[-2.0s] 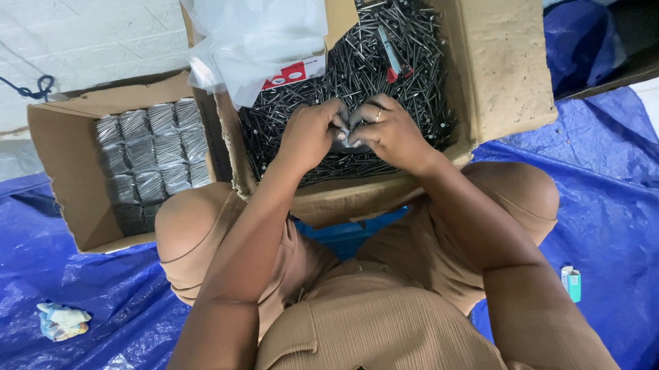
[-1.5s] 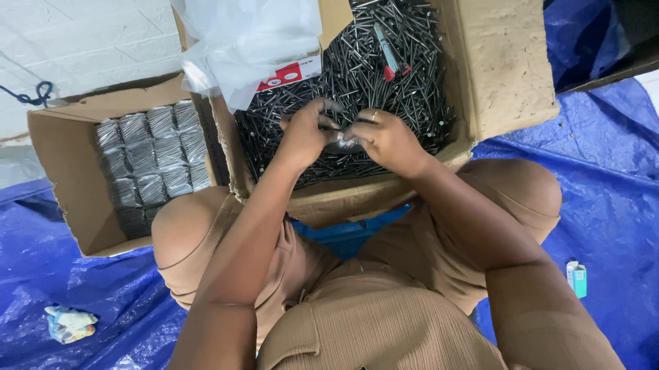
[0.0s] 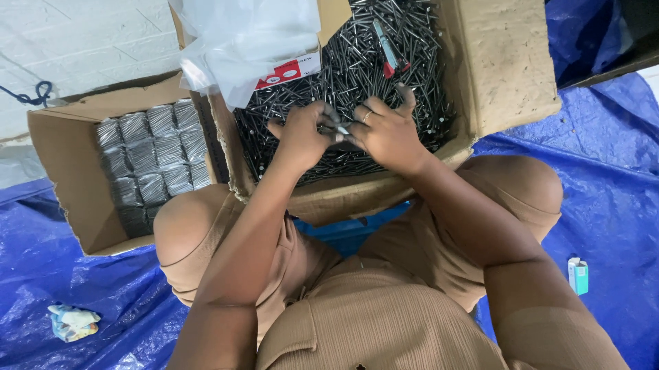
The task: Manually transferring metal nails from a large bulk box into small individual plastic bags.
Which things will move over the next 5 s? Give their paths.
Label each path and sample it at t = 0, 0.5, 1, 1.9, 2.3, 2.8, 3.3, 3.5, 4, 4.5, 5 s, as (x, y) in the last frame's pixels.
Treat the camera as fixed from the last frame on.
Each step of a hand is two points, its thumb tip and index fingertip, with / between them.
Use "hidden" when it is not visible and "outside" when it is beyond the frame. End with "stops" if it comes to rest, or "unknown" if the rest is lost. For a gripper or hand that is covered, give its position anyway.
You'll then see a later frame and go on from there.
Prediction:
filled plastic packet of nails: (343, 141) (347, 139) (349, 137) (351, 118) (353, 119) (343, 122) (347, 128) (347, 129) (351, 127) (357, 128) (358, 129)
red and silver stapler: (388, 49) (388, 49) (388, 49) (387, 45) (376, 69) (362, 101) (363, 111) (364, 110) (363, 104) stops
left hand: (342, 138)/(337, 123) (331, 124)/(333, 126) (332, 126)/(336, 123) (331, 111)/(339, 105) (333, 109)/(340, 101) (330, 99)/(335, 100) (341, 117)/(340, 116) (342, 115)/(342, 113) (342, 119)/(342, 112) (347, 111)/(345, 107) (357, 127)/(345, 107)
right hand: (345, 133)/(357, 127) (352, 130)/(356, 128) (345, 119)/(355, 95) (386, 59)/(396, 47) (377, 91)/(374, 67) (354, 121)/(359, 93) (357, 125)/(361, 99) (355, 123)/(360, 99) (357, 117)/(360, 101) (351, 114)/(363, 107) (355, 111)/(365, 102)

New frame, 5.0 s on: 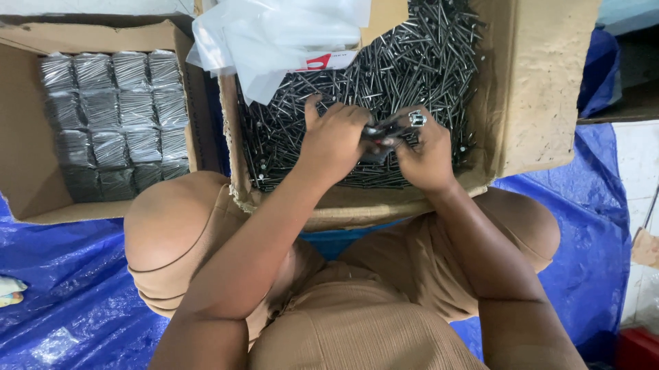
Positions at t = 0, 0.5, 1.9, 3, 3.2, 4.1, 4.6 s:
filled plastic packet of nails: (373, 150) (369, 149) (357, 131) (374, 129) (371, 132) (330, 163) (270, 139)
red and silver stapler: (394, 128) (401, 122) (440, 116) stops
left hand: (372, 148)/(365, 123) (354, 130)/(360, 128) (351, 116)/(338, 103) (377, 141)/(362, 95) (372, 165)/(365, 93) (308, 200)/(322, 130) (256, 175)/(256, 110)
right hand: (381, 138)/(395, 132) (384, 138)/(395, 116) (353, 158)/(385, 89) (377, 154)/(386, 91) (374, 157)/(384, 99) (343, 191)/(330, 125) (281, 166)/(263, 94)

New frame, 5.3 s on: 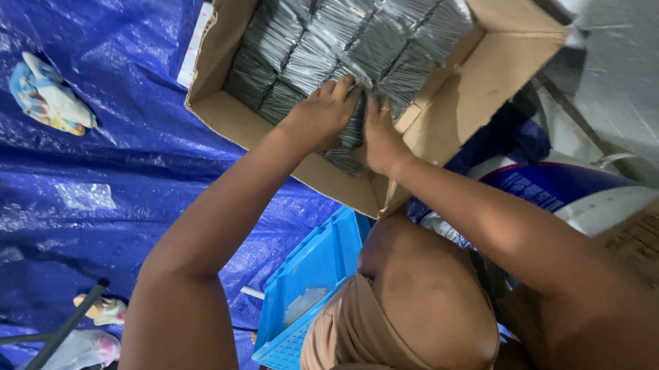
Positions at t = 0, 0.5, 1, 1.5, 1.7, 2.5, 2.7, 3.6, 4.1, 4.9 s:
filled plastic packet of nails: (353, 123) (350, 129) (356, 141) (356, 144) (360, 144) hidden hidden hidden hidden hidden
left hand: (329, 142)/(354, 89) (324, 141)/(341, 102) (337, 150)/(346, 112) (338, 153)/(347, 111) (348, 156)/(346, 106) (411, 156)/(406, 136) (483, 217)/(482, 184) (625, 291)/outside (616, 242)/outside outside
right hand: (370, 150)/(370, 96) (361, 108)/(356, 112) (378, 146)/(379, 124) (380, 144)/(379, 128) (379, 149)/(377, 129) (457, 172)/(434, 129) (533, 247)/(536, 172) outside outside outside

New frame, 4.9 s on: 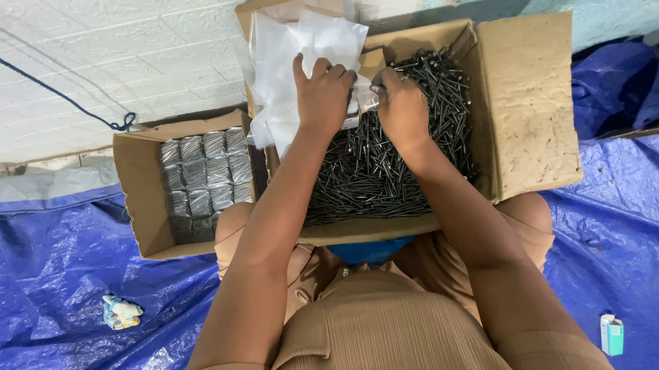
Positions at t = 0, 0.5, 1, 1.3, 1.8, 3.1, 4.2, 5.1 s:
clear plastic bag: (360, 92) (377, 94) (402, 109) (430, 132) (407, 155) (362, 168) stops
left hand: (345, 82)/(346, 77) (330, 78)/(330, 80) (328, 78)/(328, 82) (325, 70)/(324, 72) (395, 124)/(377, 116) (366, 175)/(357, 171) (346, 164)/(358, 169) (350, 154)/(357, 148)
right hand: (389, 95)/(380, 84) (417, 104)/(420, 96) (456, 120)/(457, 112) (477, 151)/(484, 136) (427, 172)/(443, 157) (376, 167)/(370, 164) (377, 168)/(375, 170) (371, 165)/(365, 146)

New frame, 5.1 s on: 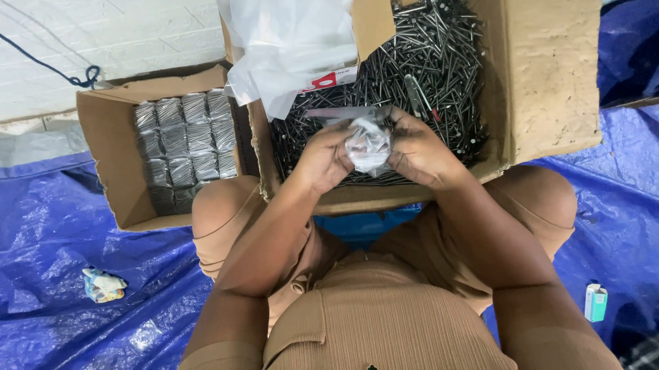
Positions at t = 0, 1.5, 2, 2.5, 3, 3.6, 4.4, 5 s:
red and silver stapler: (420, 99) (398, 121) (368, 132) (334, 145) stops
clear plastic bag: (367, 143) (375, 115) (384, 118) (382, 120) (382, 124) (386, 121) stops
small bunch of metal nails: hidden hidden hidden hidden (447, 121) (411, 110) (404, 117) hidden
left hand: (357, 126)/(363, 120) (359, 136)/(368, 106) (382, 123)/(393, 103) (381, 125)/(391, 109) (384, 130)/(392, 113) (383, 128)/(393, 108) (387, 128)/(400, 107) (383, 127)/(392, 104)
right hand: (381, 140)/(374, 117) (407, 129)/(402, 115) (412, 129)/(410, 115) (415, 137)/(412, 128) (440, 126)/(435, 119) (417, 106)/(427, 102) (413, 118)/(417, 105) (414, 140)/(416, 117)

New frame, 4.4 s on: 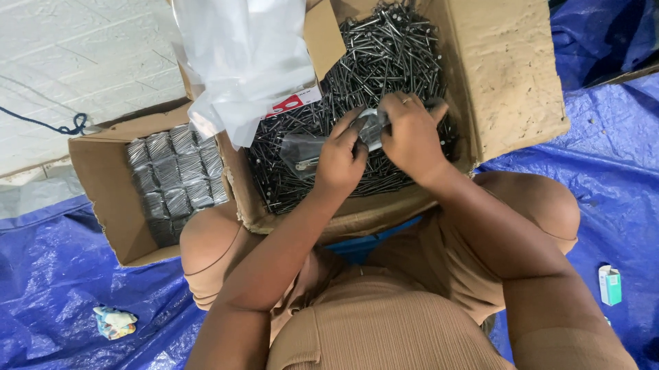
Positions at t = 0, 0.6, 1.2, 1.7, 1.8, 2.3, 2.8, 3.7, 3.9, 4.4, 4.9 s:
small bunch of metal nails: hidden hidden (409, 88) (388, 104) (370, 116) (367, 124) hidden hidden hidden hidden hidden
small bunch of metal nails: hidden hidden hidden hidden hidden hidden (395, 118) (395, 91) (375, 99) (367, 109) (360, 121)
right hand: (381, 126)/(380, 113) (393, 142)/(393, 119) (422, 85)/(415, 74) (399, 91)/(401, 85) (381, 110)/(382, 103) (378, 129)/(381, 115) (405, 129)/(401, 131) (390, 101)/(396, 85) (382, 103)/(380, 92) (373, 107)/(379, 86) (377, 132)/(377, 135)

